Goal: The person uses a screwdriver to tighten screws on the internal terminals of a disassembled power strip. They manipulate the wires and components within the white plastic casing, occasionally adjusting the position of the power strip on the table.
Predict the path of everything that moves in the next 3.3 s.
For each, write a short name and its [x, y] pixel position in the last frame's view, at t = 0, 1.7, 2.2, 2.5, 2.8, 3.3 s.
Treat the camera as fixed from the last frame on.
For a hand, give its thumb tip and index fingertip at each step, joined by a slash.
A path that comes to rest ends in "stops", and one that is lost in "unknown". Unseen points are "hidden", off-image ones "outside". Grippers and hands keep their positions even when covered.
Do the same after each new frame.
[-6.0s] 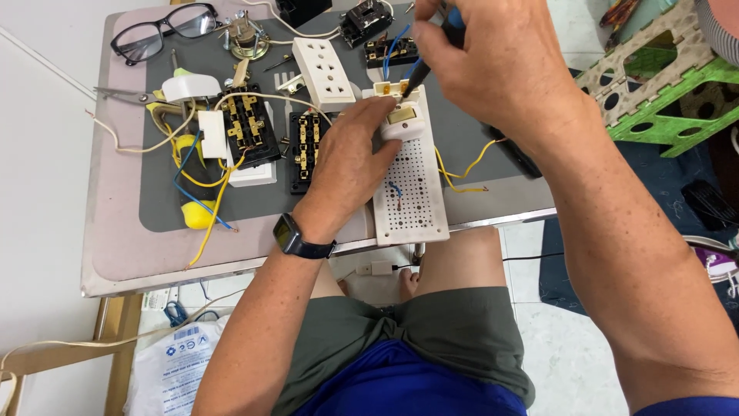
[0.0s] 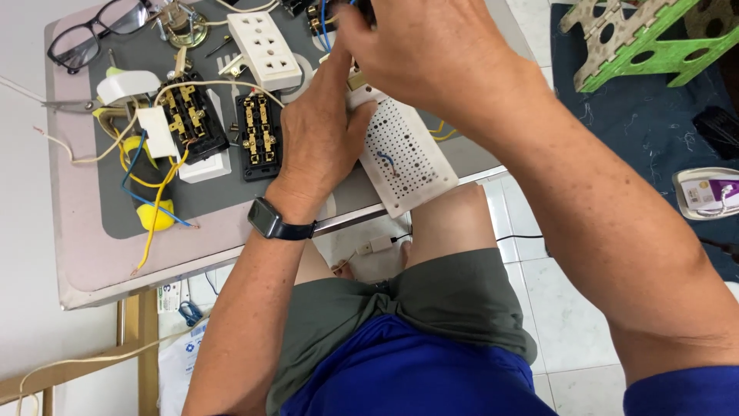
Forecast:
black and blue screwdriver: hidden hidden [383, 39] [413, 31] [491, 49] [477, 84]
small white switch with cream rocker: [360, 86] [356, 89] [349, 89] [361, 69] [361, 61] [359, 33]
left hand: [364, 109]/[348, 30] [367, 109]/[333, 30] [368, 101]/[335, 24] [371, 93]/[339, 18] [365, 78]/[353, 26] [363, 45]/outside

